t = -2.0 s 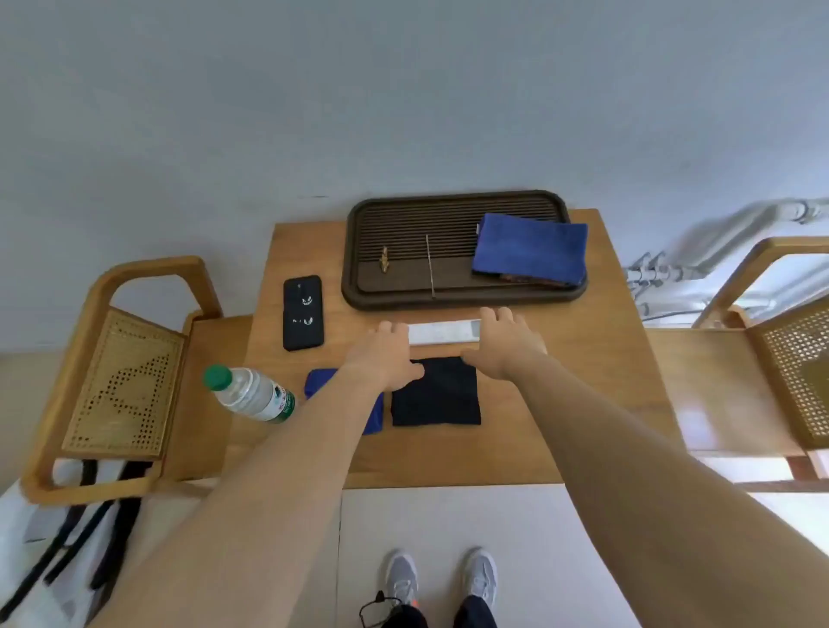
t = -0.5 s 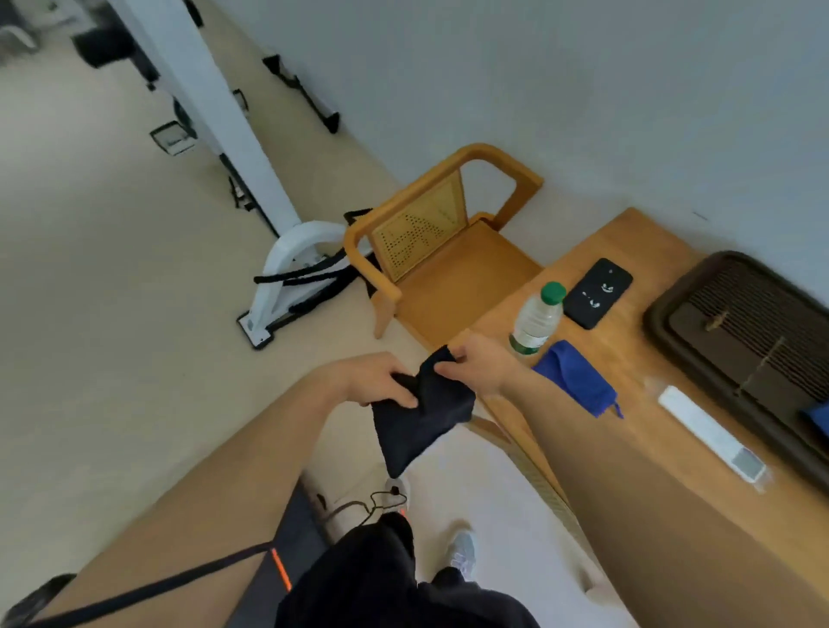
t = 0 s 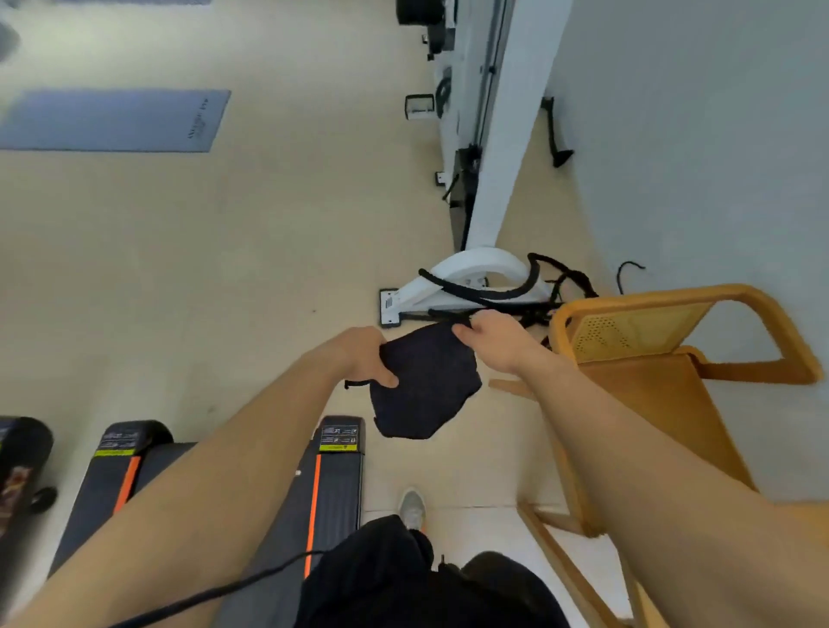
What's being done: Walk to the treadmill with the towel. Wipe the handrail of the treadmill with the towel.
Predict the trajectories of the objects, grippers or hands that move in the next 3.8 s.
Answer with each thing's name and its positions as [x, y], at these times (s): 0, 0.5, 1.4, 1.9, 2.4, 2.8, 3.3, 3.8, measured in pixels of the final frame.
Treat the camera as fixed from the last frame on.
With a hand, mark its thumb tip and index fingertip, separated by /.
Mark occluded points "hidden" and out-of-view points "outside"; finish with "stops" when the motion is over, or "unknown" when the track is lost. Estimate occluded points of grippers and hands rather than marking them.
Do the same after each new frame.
black towel: [425, 381] [293, 243] outside outside hidden hidden hidden hidden
left hand: [396, 385]/[383, 374] [239, 284]/[244, 289] outside outside unknown
right hand: [455, 324]/[474, 349] [279, 184]/[301, 193] outside outside unknown

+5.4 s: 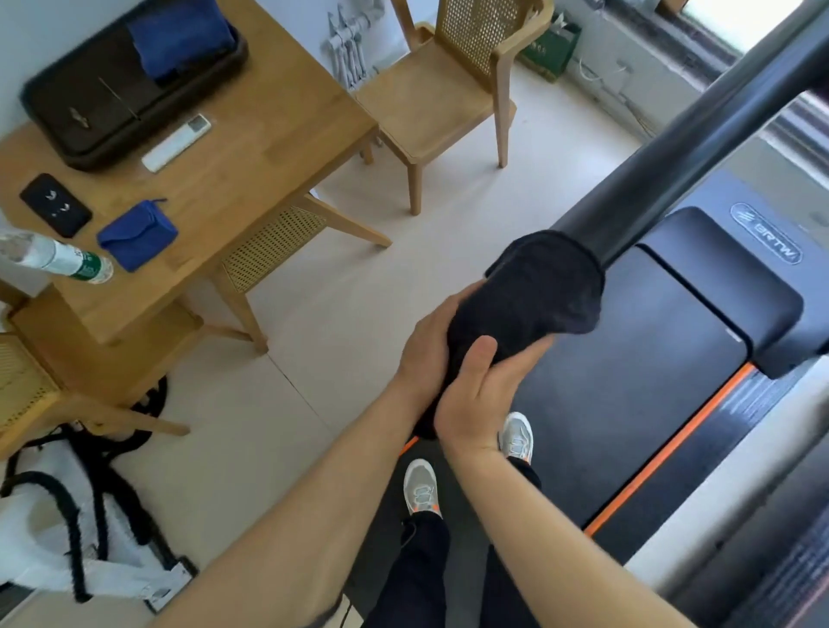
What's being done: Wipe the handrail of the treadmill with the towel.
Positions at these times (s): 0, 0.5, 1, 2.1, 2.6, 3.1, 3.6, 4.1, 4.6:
black towel: [512, 311] [537, 303] [565, 295] [720, 121] [747, 79] [785, 44] outside outside outside

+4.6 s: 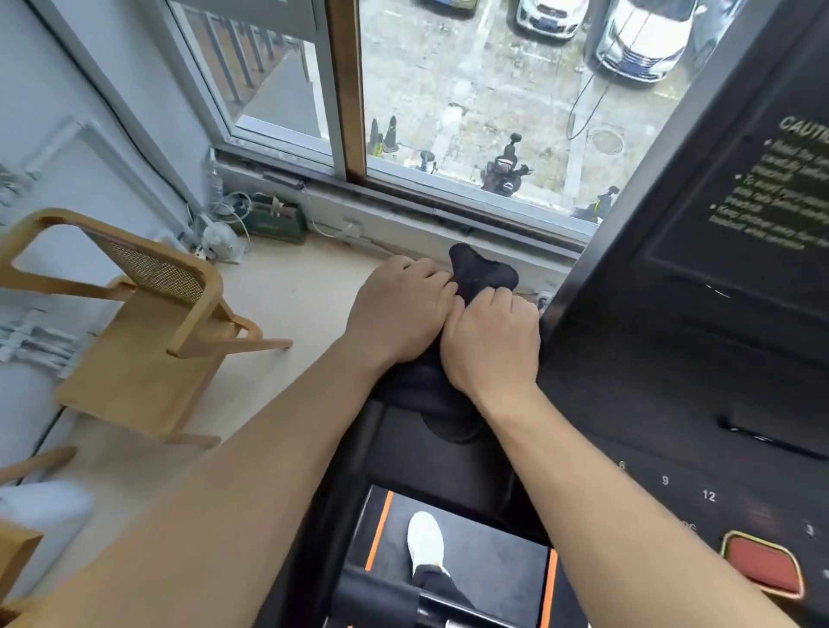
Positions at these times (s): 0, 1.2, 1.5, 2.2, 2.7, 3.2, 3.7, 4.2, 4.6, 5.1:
black towel: [446, 334] [428, 388] [423, 409] [419, 448] [427, 423] [438, 407] [422, 433] [435, 438] [436, 436] [441, 430]
left hand: [446, 299]/[424, 315] [423, 390]/[423, 337] [413, 403]/[412, 347] [434, 408]/[384, 317] [426, 393]/[373, 319] [438, 361]/[435, 293] [423, 414]/[430, 361] [456, 426]/[446, 391] [454, 424]/[427, 411] [478, 416]/[461, 391]
right hand: [463, 310]/[481, 332] [432, 403]/[494, 366] [429, 419]/[480, 374] [457, 451]/[468, 445] [484, 382]/[468, 376] [505, 391]/[493, 393] [479, 416]/[471, 422] [476, 445]/[490, 449] [473, 447]/[476, 434] [489, 444]/[512, 388]

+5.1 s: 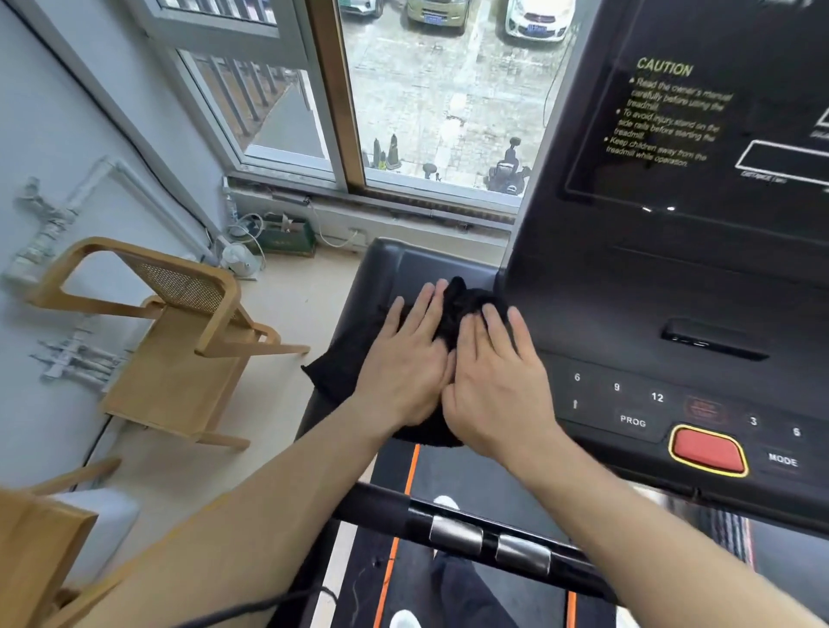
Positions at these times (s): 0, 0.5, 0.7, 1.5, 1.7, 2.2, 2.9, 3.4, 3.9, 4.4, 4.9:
black towel: [421, 363] [399, 398] [396, 420] [390, 567] [427, 554] [420, 558] [444, 522] [510, 543] [543, 549] [582, 560] [586, 591]
left hand: [451, 348]/[440, 335] [406, 389]/[380, 349] [407, 422]/[388, 366] [396, 545]/[336, 449] [406, 572]/[392, 483] [399, 546]/[397, 514] [420, 528]/[416, 509] [479, 540]/[478, 532] [497, 545]/[508, 538] [538, 556]/[551, 555] [566, 579]/[556, 561]
right hand: [458, 365]/[478, 322] [423, 424]/[450, 368] [417, 462]/[442, 396] [515, 563]/[499, 546] [446, 610]/[461, 534] [416, 557]/[427, 531] [455, 545]/[465, 518] [520, 563]/[530, 549] [565, 572]/[571, 559] [584, 574]/[600, 568] [582, 582]/[592, 572]

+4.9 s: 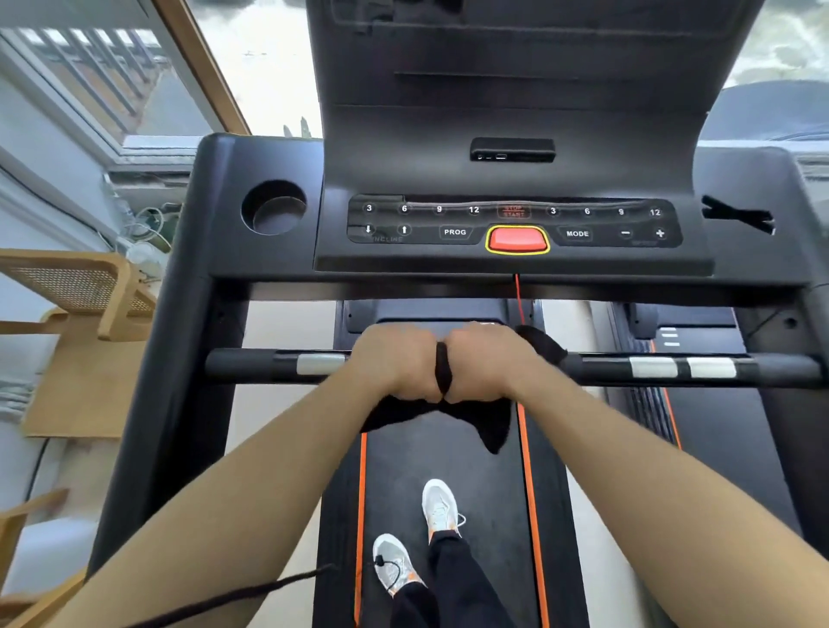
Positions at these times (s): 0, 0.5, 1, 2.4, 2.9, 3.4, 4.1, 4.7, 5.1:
black towel: [451, 388] [442, 401] [450, 367] [623, 373] [593, 374] [614, 387] [673, 364] [707, 365] [708, 382]
left hand: [433, 384]/[423, 373] [434, 401]/[429, 382] [420, 383]/[421, 358] [605, 407]/[599, 358] [574, 381]/[567, 367] [599, 395]/[582, 380] [628, 376]/[642, 363] [662, 374]/[679, 365] [709, 396]/[688, 380]
right hand: [448, 384]/[455, 374] [456, 397]/[456, 382] [460, 416]/[458, 366] [635, 408]/[630, 357] [604, 381]/[611, 371] [635, 391]/[634, 376] [697, 375]/[702, 366] [729, 364]/[731, 365] [729, 391]/[727, 377]

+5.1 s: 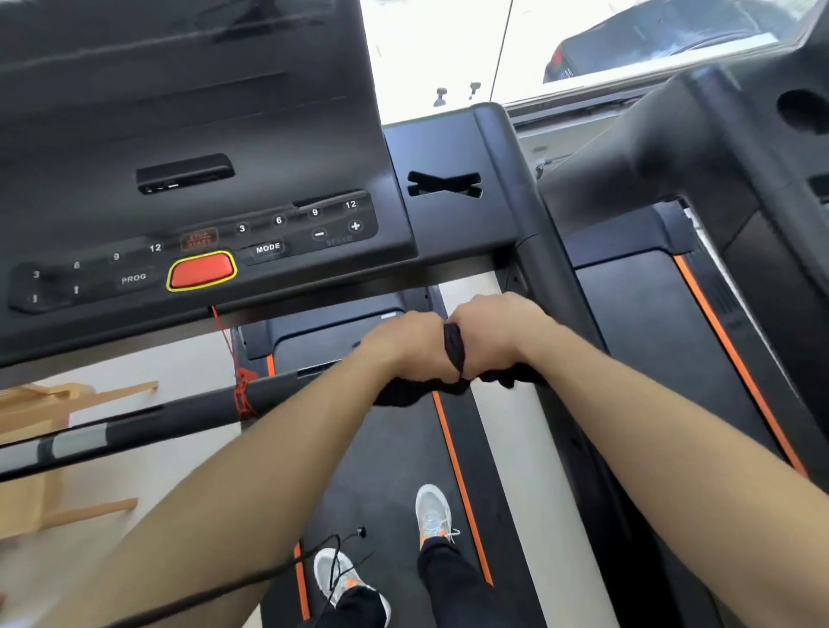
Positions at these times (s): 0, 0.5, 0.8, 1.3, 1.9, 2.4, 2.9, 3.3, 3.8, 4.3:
black towel: [453, 360] [445, 351] [441, 354] [470, 282] [473, 181] [460, 161] [459, 172] [461, 176] [487, 226] [540, 294]
left hand: [453, 374]/[441, 361] [407, 345]/[422, 325] [393, 350]/[399, 347] [446, 213]/[434, 201] [483, 173]/[454, 138] [463, 131]/[448, 120] [458, 119]/[443, 122] [486, 156]/[475, 118] [518, 227]/[503, 187] [575, 299]/[551, 259]
right hand: [469, 364]/[470, 350] [478, 384]/[472, 343] [474, 334]/[446, 295] [543, 212]/[549, 194] [498, 179]/[520, 145] [479, 127]/[477, 111] [475, 115]/[467, 109] [499, 141]/[509, 119] [529, 211]/[535, 173] [573, 277]/[556, 258]

